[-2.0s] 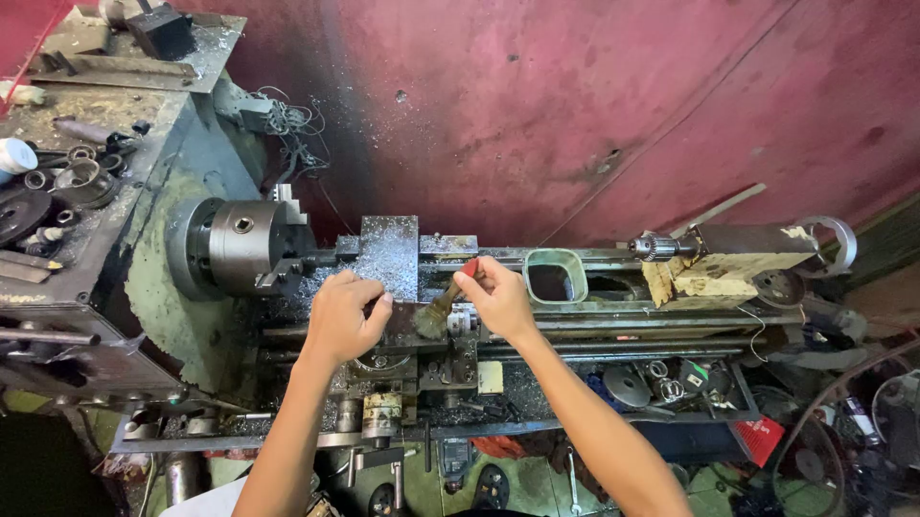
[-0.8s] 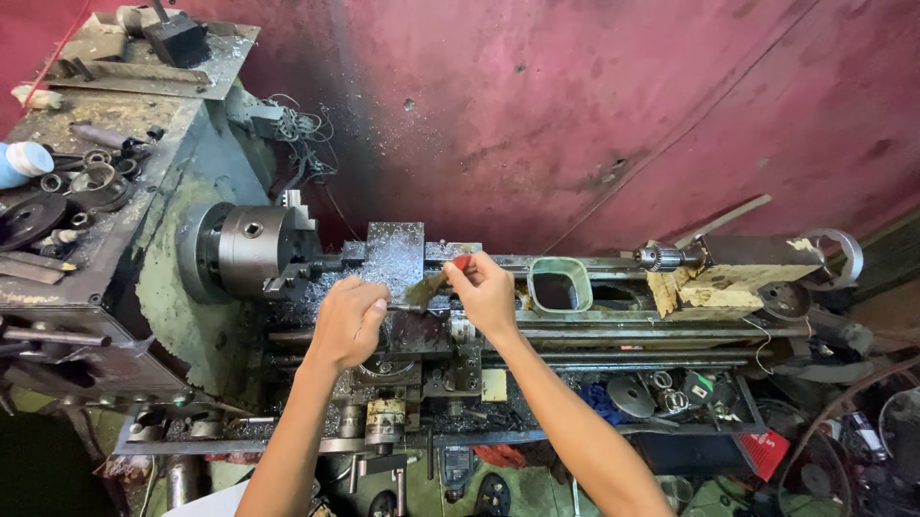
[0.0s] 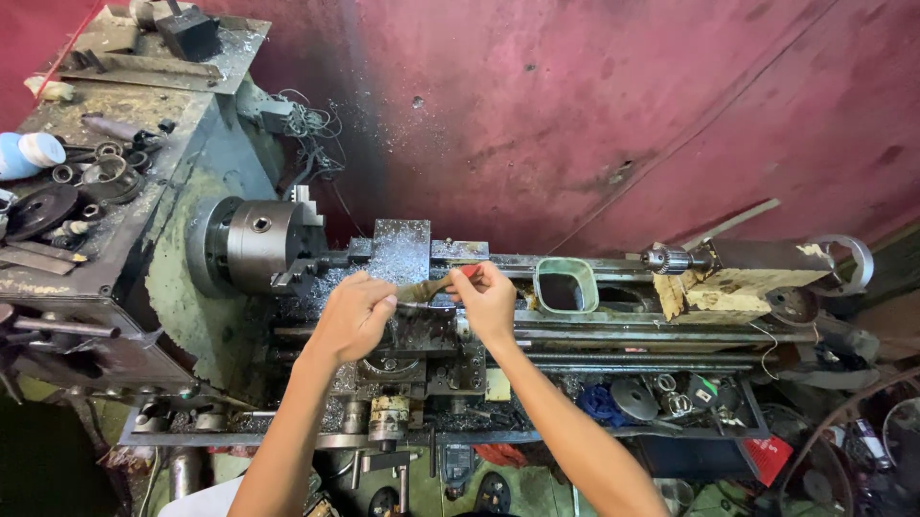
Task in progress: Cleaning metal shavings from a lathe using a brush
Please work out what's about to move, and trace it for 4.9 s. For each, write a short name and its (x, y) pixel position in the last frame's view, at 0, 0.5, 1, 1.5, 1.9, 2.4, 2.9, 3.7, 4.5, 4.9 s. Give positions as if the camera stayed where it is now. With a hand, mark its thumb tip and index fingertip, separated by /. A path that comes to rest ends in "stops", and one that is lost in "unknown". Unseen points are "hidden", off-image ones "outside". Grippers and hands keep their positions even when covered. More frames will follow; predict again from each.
red-handled paintbrush: (436, 286) (450, 343) (367, 390) (436, 358) (445, 234) (322, 266) (326, 249) (381, 242) (450, 308) (346, 391)
left hand: (389, 302)/(392, 313) (382, 303)/(391, 314) (399, 300)/(404, 302) (326, 298)/(329, 275) (449, 347)/(457, 305) (453, 319)/(439, 314) (424, 321)/(427, 291) (374, 318)/(380, 291) (365, 306)/(366, 297) (369, 305)/(369, 299)
right hand: (452, 274)/(455, 279) (468, 342)/(472, 349) (385, 409)/(383, 402) (453, 375)/(450, 373) (478, 227)/(482, 229) (336, 242)/(334, 233) (333, 236)/(334, 230) (398, 224)/(401, 220) (473, 324)/(473, 325) (364, 413)/(361, 401)

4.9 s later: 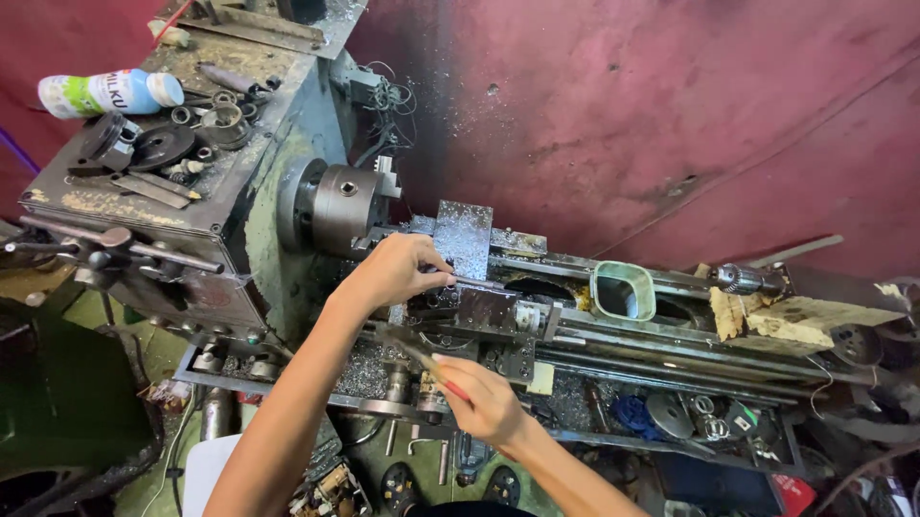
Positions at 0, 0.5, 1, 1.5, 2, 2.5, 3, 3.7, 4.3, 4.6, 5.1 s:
red-handled paintbrush: (425, 360) (486, 347) (464, 342) (478, 343) (496, 352) (454, 355) (498, 364) (525, 363) (525, 364) (490, 362) (534, 310)
right hand: (440, 384)/(440, 372) (497, 377)/(498, 362) (477, 366)/(472, 358) (501, 358)/(497, 349) (517, 373)/(514, 362) (471, 370)/(467, 358) (516, 384)/(515, 372) (544, 378)/(544, 366) (536, 379)/(536, 370) (505, 378)/(501, 368) (559, 311)/(557, 308)

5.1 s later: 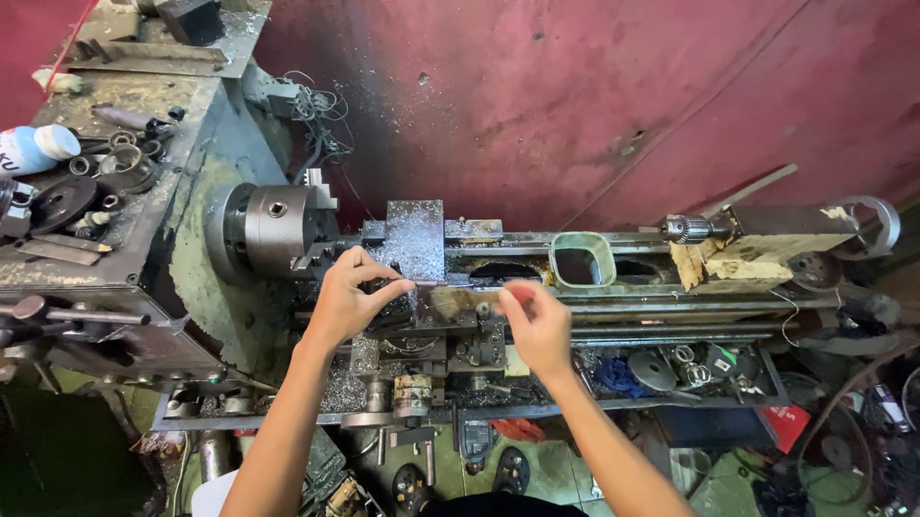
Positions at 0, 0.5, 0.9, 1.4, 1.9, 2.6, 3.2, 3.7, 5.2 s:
red-handled paintbrush: (479, 297) (459, 274) (456, 276) (487, 250) (477, 274) (474, 277) (475, 263) (487, 250) (446, 265)
right hand: (503, 294)/(501, 292) (475, 258)/(476, 258) (470, 258)/(473, 259) (498, 236)/(502, 234) (487, 254)/(486, 252) (485, 258)/(482, 257) (491, 248)/(488, 244) (495, 237)/(499, 234) (459, 244)/(461, 252)

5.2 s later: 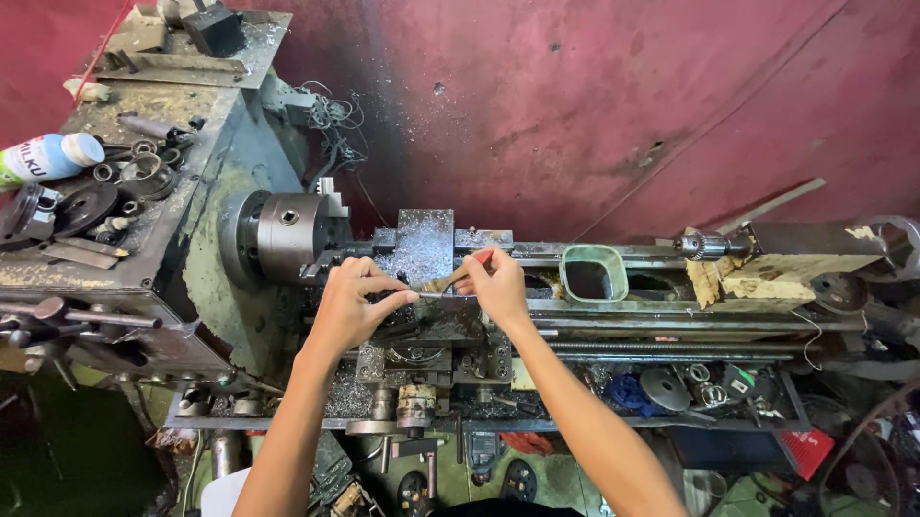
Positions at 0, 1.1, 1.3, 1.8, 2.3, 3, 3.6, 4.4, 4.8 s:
red-handled paintbrush: (451, 279) (536, 262) (603, 285) (522, 362) (532, 358) (533, 362) (527, 350) (556, 359) (579, 295)
right hand: (465, 259)/(467, 266) (571, 256)/(571, 253) (647, 284)/(643, 283) (555, 368)/(554, 371) (558, 361)/(559, 367) (567, 367)/(568, 370) (537, 361)/(539, 355) (567, 398)/(564, 390) (615, 296)/(614, 294)

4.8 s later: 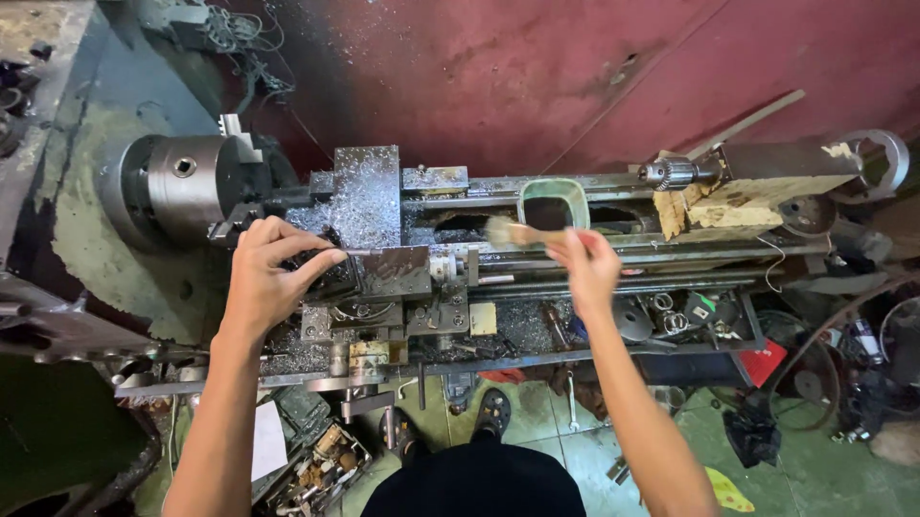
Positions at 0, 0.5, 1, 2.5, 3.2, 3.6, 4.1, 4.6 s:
red-handled paintbrush: (533, 236) (486, 234) (471, 222) (461, 219) (442, 217) (435, 214) (441, 201) (449, 200)
right hand: (571, 235)/(571, 233) (489, 213)/(492, 216) (481, 197)/(479, 198) (461, 198)/(460, 203) (445, 198)/(444, 199) (442, 193)/(438, 192) (453, 180)/(452, 181) (455, 188)/(456, 187)

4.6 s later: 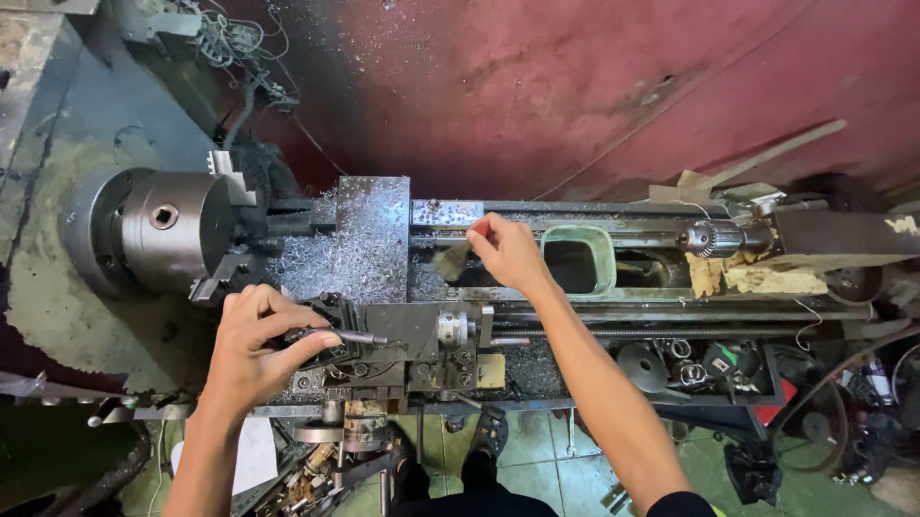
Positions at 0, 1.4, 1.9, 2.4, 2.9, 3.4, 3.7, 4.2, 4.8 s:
red-handled paintbrush: (461, 251) (476, 259) (476, 270) (482, 267) (484, 260) (496, 256) (487, 264) (496, 265) (510, 275)
left hand: (336, 339)/(325, 328) (369, 342)/(314, 336) (371, 342)/(313, 337) stops
right hand: (470, 239)/(470, 237) (491, 243)/(490, 239) (488, 251)/(486, 249) (499, 251)/(495, 247) (503, 244)/(501, 240) (507, 243)/(506, 238) (502, 243)/(501, 242) (505, 252)/(508, 251) (523, 265)/(523, 262)

